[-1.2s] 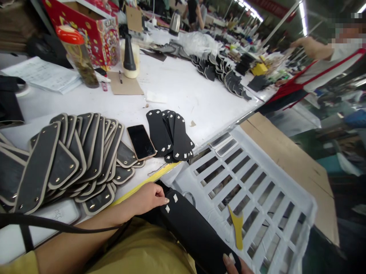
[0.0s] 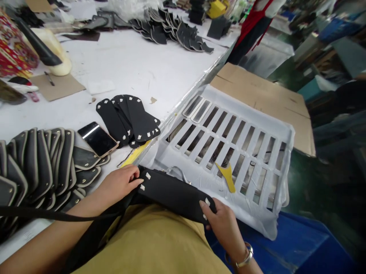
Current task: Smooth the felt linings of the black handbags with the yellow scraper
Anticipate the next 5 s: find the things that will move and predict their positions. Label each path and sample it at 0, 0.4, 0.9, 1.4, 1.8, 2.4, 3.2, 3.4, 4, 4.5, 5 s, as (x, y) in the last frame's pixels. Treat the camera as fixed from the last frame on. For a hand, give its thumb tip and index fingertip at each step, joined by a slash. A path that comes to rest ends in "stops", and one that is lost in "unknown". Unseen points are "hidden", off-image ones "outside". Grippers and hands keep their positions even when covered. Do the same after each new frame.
black handbag: (130, 202) (145, 178) (180, 221) (179, 180) (182, 181) (219, 221) (216, 226) (220, 228) (176, 180) (180, 218) (147, 177)
black base panel with white tabs: (174, 195) (180, 202) (181, 201) (174, 194) (175, 193) (174, 195) (175, 198) (177, 197) (175, 194) (183, 199) (182, 202)
left hand: (141, 180)/(136, 181) (163, 211)/(164, 200) (167, 208)/(164, 201) (192, 218)/(196, 211) (192, 216)/(202, 209) (190, 217)/(206, 211) (199, 224)/(210, 213) (198, 223)/(211, 213) (198, 222)/(211, 210) (170, 208)/(181, 195) (170, 210)/(180, 195)
right hand: (201, 202)/(205, 211) (202, 204)/(205, 212) (214, 215)/(215, 227) (215, 214)/(216, 227) (214, 214)/(217, 226) (226, 205)/(223, 214) (219, 214)/(213, 208) (214, 230)/(220, 209) (208, 226)/(213, 203) (197, 225)/(201, 194) (190, 222)/(194, 191)

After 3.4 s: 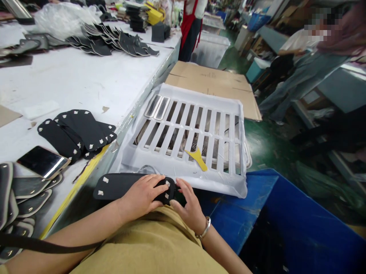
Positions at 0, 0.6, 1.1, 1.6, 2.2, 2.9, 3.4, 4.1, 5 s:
black handbag: (177, 198) (132, 171) (140, 203) (100, 178) (93, 182) (96, 182) (93, 208) (96, 209) (94, 206)
black base panel with white tabs: (132, 186) (132, 184) (142, 187) (141, 189) (135, 190) (140, 188) (128, 188) (127, 188) (120, 188)
left hand: (159, 202)/(168, 189) (160, 201)/(168, 187) (131, 199)/(139, 183) (131, 200)/(138, 183) (130, 202)/(134, 184) (130, 198)/(135, 181) (104, 198)/(115, 170) (102, 201)/(109, 170) (89, 195)/(97, 175)
right hand: (172, 201)/(176, 182) (169, 201)/(170, 180) (159, 204)/(159, 177) (151, 203)/(150, 176) (139, 205)/(140, 177) (145, 202)/(146, 177) (141, 200)/(143, 175) (129, 197)/(129, 175) (118, 196)/(119, 172)

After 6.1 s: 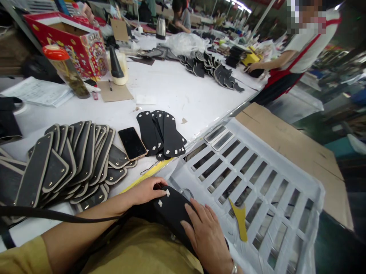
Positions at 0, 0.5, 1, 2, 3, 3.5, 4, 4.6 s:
black handbag: (150, 213) (151, 219) (154, 225) (160, 233) (175, 255) (177, 261) (185, 261) (204, 270)
black base panel with white tabs: (182, 218) (186, 230) (188, 228) (189, 231) (188, 233) (191, 239) (193, 237) (205, 242)
left hand: (165, 194)/(168, 189) (166, 196)/(167, 190) (167, 198)/(166, 189) (168, 206)/(172, 191) (176, 244)/(188, 220) (160, 250)/(176, 232) (183, 256)/(214, 229) (196, 258)/(224, 220)
right hand: (186, 222)/(185, 205) (172, 207)/(173, 195) (220, 250)/(212, 231) (230, 269)/(226, 242) (185, 258)/(196, 227) outside/(202, 259) (213, 246)/(198, 231) outside/(217, 261)

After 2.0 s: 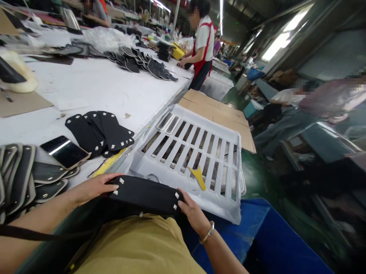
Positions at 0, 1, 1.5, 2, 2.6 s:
black handbag: (117, 209) (136, 217) (137, 219) (151, 220) (161, 213)
black base panel with white tabs: (146, 196) (144, 197) (146, 198) (151, 199) (153, 193)
left hand: (119, 186)/(125, 175) (136, 210)/(142, 188) (122, 222)/(133, 201) (147, 216)/(164, 184) (151, 208)/(163, 171)
right hand: (179, 202)/(176, 189) (145, 214)/(149, 189) (157, 230)/(154, 205) (172, 198)/(161, 196) (178, 209)/(175, 205)

